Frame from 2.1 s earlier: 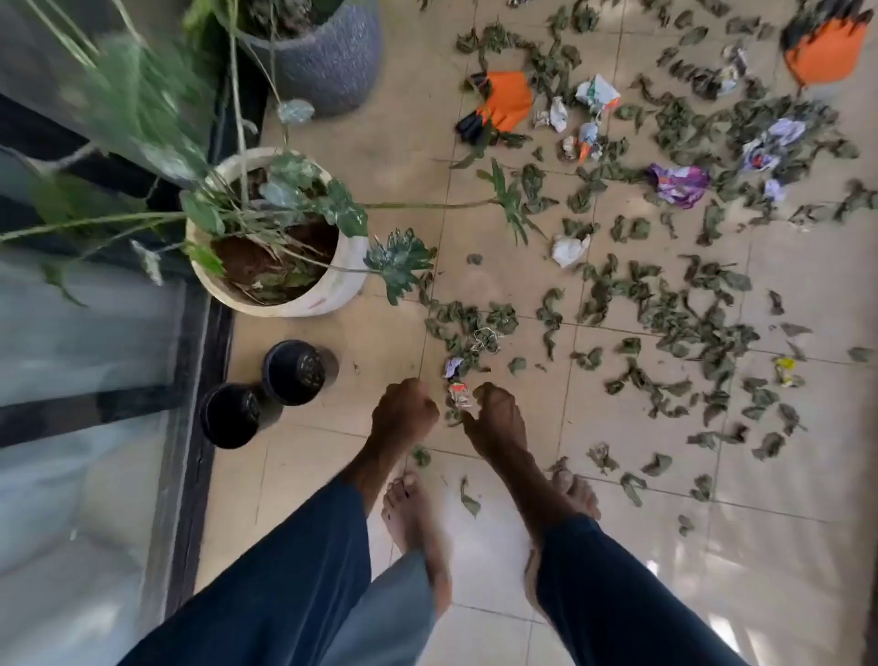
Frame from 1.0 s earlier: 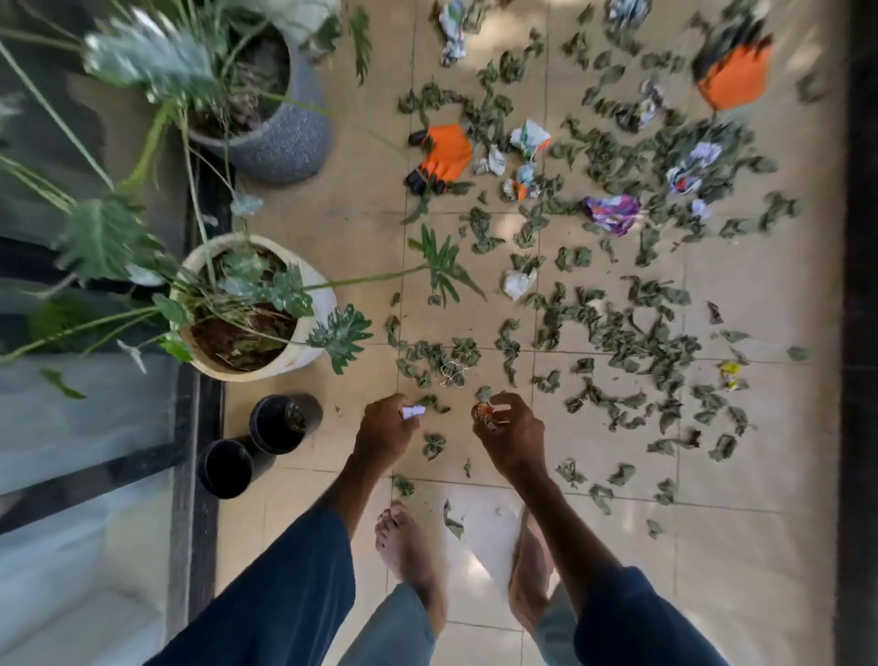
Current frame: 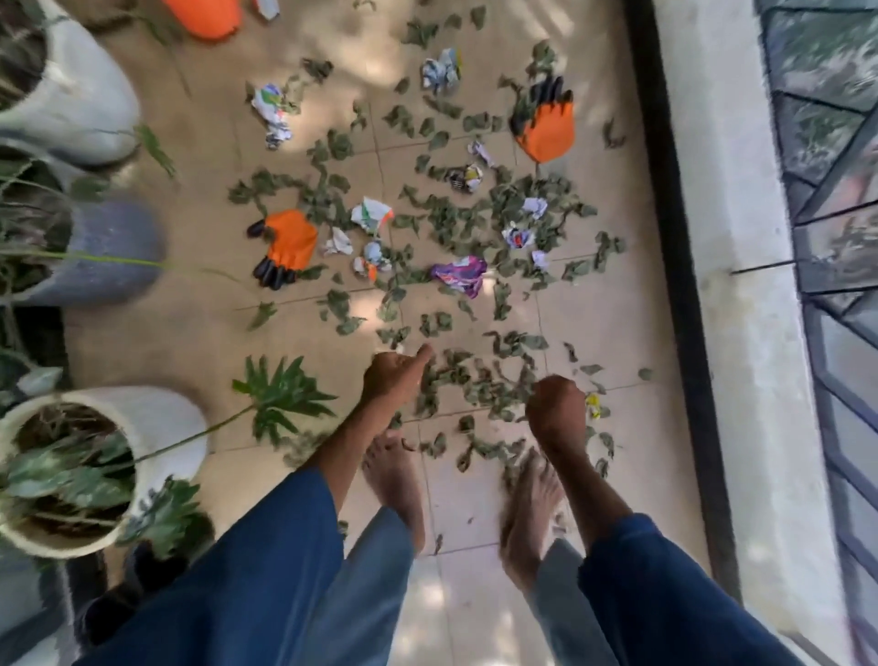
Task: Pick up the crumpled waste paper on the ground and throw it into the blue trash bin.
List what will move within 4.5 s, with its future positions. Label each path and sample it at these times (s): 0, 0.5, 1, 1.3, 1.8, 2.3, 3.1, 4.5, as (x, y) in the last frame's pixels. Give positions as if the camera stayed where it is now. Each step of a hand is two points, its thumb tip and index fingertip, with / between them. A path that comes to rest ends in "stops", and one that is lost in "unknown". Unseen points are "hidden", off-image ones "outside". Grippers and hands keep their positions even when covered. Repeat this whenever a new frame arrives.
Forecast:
purple crumpled wrapper: (461, 275) (461, 275) (461, 275) (461, 275) (444, 267) (411, 262) (489, 132) (485, 193)
small lilac paper scrap: (377, 416) (415, 366) hidden hidden hidden hidden hidden hidden
white crumpled paper: (388, 358) (388, 358) (395, 355) (396, 358) (365, 339) (395, 278) hidden hidden
yellow paper scrap: (595, 405) (587, 400) (469, 353) (461, 301) (449, 285) (419, 251) (505, 115) hidden
left hand: (431, 347)/(410, 381) (429, 373)/(416, 372) (397, 362)/(378, 344) (399, 377)/(383, 356) (361, 347)/(358, 325) (394, 260)/(400, 268) (468, 68)/(494, 126) (498, 198)/(472, 198)
right hand: (541, 407)/(534, 410) (589, 408)/(594, 396) (470, 356)/(468, 349) (458, 295)/(460, 294) (446, 276)/(445, 283) (408, 258)/(401, 261) (488, 124)/(491, 127) (550, 228)/(559, 228)

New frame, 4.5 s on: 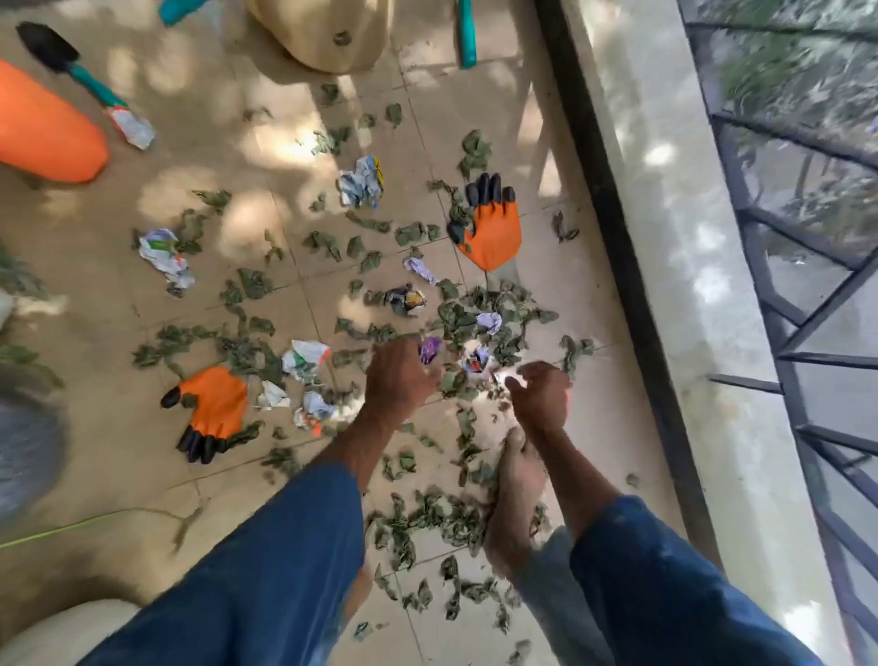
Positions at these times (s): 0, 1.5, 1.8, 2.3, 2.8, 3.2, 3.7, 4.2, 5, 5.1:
purple crumpled wrapper: (429, 350) (349, 374) (270, 418) (247, 463) (251, 434) (291, 403) (279, 414) (212, 416) (184, 419) (175, 419)
lilac crumpled paper: (488, 323) (442, 332) hidden hidden hidden hidden hidden hidden hidden hidden
pale blue and orange crumpled paper: (313, 411) (313, 411) (313, 411) (313, 411) (307, 419) (313, 385) hidden hidden hidden hidden
white, green and orange crumpled paper: (305, 360) (305, 360) (305, 360) (305, 360) (305, 360) (305, 360) (298, 372) (240, 387) (173, 375) (166, 371)
left hand: (444, 364)/(414, 364) (355, 383)/(342, 368) (274, 430)/(270, 427) (248, 474)/(234, 456) (255, 442)/(245, 446) (286, 417)/(279, 398) (273, 423)/(260, 395) (207, 374)/(212, 389) (110, 343)/(174, 353) (61, 334)/(150, 335)
right hand: (508, 379)/(519, 373) (442, 325)/(441, 329) (379, 381)/(369, 376) (344, 428)/(339, 422) (308, 420)/(311, 399) (311, 399)/(310, 383) (303, 376)/(295, 358) (221, 403)/(223, 386) (82, 411)/(159, 376) (73, 405)/(180, 360)

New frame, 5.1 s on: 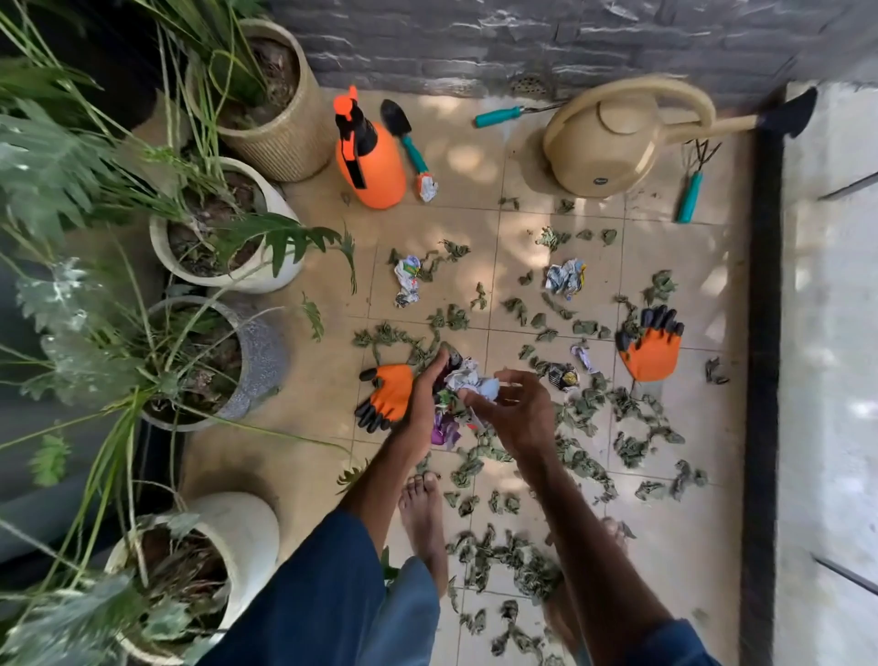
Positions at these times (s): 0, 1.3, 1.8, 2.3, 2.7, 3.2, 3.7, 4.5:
purple crumpled wrapper: (447, 409) (535, 309) (508, 335) (508, 346) (510, 345) (502, 349) (505, 317) (495, 296)
dark printed crumpled paper: (564, 376) (564, 376) (564, 376) (565, 379) (578, 368) (554, 356) (543, 311) hidden
twisted lilac paper scrap: (583, 357) (583, 357) (583, 357) (583, 357) (580, 356) (570, 354) (550, 302) hidden
left hand: (445, 343)/(453, 351) (575, 311)/(554, 298) (525, 344)/(522, 330) (525, 355)/(517, 345) (529, 355)/(518, 347) (527, 357)/(510, 353) (531, 310)/(520, 309) (528, 285)/(512, 292)
right hand: (459, 391)/(491, 381) (612, 351)/(606, 349) (573, 369)/(575, 353) (580, 377)/(574, 378) (583, 365)/(589, 363) (573, 358)/(577, 360) (553, 307)/(560, 311) (540, 304)/(528, 297)

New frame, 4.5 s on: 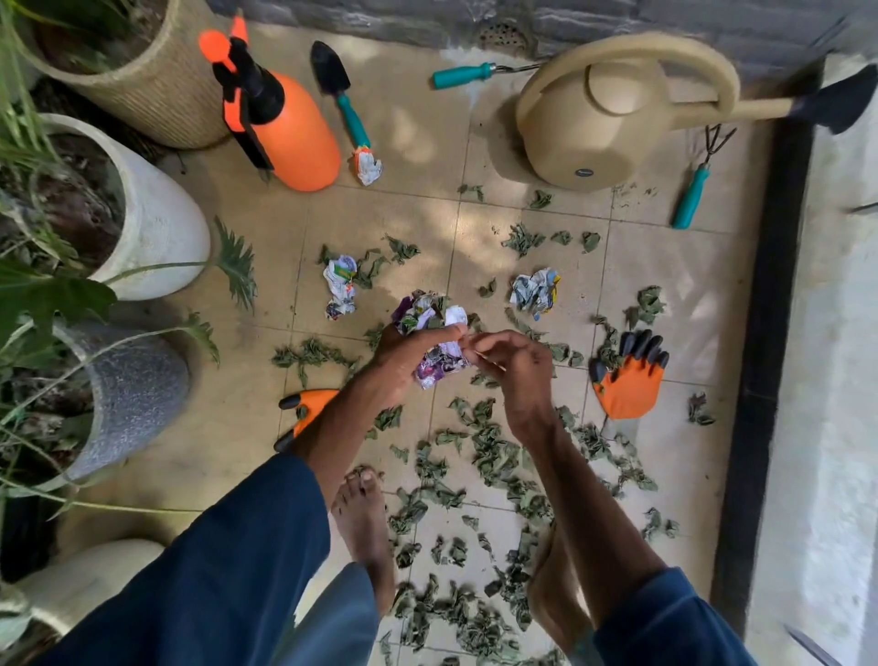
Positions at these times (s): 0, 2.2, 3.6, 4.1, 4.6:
purple crumpled wrapper: (431, 336) (276, 377) (324, 128) (303, 201) (305, 244)
blue, white and yellow crumpled paper: (534, 291) (390, 335) (462, 29) (406, 174) (383, 232)
white, green and blue crumpled paper: (340, 284) (353, 340) (474, 103) hidden hidden
white and orange crumpled paper: (366, 166) (366, 166) (366, 166) (366, 166) (382, 227)
left hand: (474, 328)/(457, 328) (302, 359)/(300, 361) (394, 129)/(365, 123) (336, 194)/(319, 192) (334, 242)/(321, 240)
right hand: (490, 353)/(474, 344) (369, 342)/(371, 346) (420, 20)/(433, 43) (369, 164)/(374, 150) (369, 200)/(378, 194)

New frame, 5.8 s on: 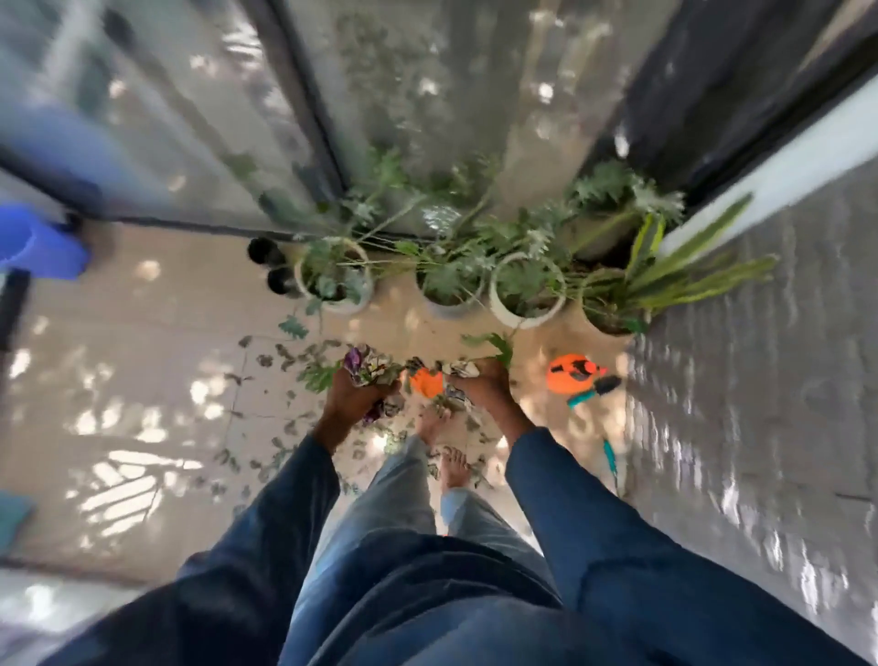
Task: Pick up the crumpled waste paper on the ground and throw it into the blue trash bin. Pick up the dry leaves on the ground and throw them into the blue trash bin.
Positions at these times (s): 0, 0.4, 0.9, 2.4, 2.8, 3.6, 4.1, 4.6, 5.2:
purple crumpled wrapper: (368, 371) (193, 443) outside outside outside (3, 245) stops
blue, white and yellow crumpled paper: (464, 371) (294, 381) outside outside outside outside outside hidden hidden
white, green and blue crumpled paper: hidden (315, 400) (6, 377) outside outside hidden hidden hidden hidden
left hand: (397, 393)/(381, 394) (214, 446)/(208, 449) outside outside outside outside outside outside outside
right hand: (442, 381)/(459, 377) (275, 400)/(312, 387) outside outside outside outside/(4, 227) outside outside outside

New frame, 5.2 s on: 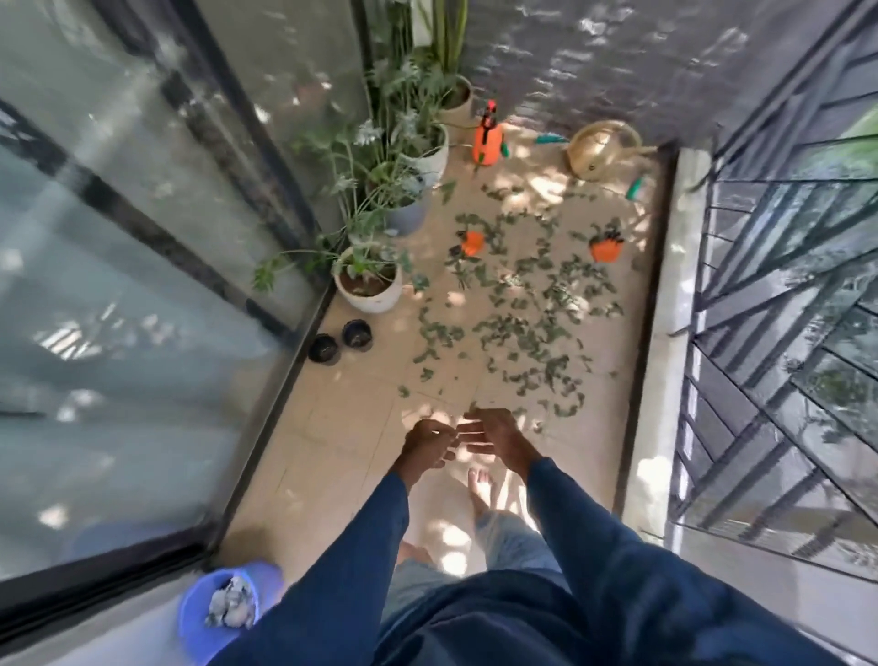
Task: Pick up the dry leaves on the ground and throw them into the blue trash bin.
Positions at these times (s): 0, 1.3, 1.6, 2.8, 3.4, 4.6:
handful of dry green leaves: hidden (514, 420) (514, 420) (514, 420) (517, 429) (489, 374)
left hand: (455, 434)/(457, 438) (512, 410)/(513, 417) (519, 411)/(520, 414) (518, 403)/(521, 407) (522, 416)/(523, 414) (491, 364)/(494, 369)
right hand: (473, 415)/(463, 422) (536, 420)/(531, 421) (545, 423)/(541, 420) (537, 432)/(539, 428) (523, 427)/(525, 423) (491, 373)/(489, 373)

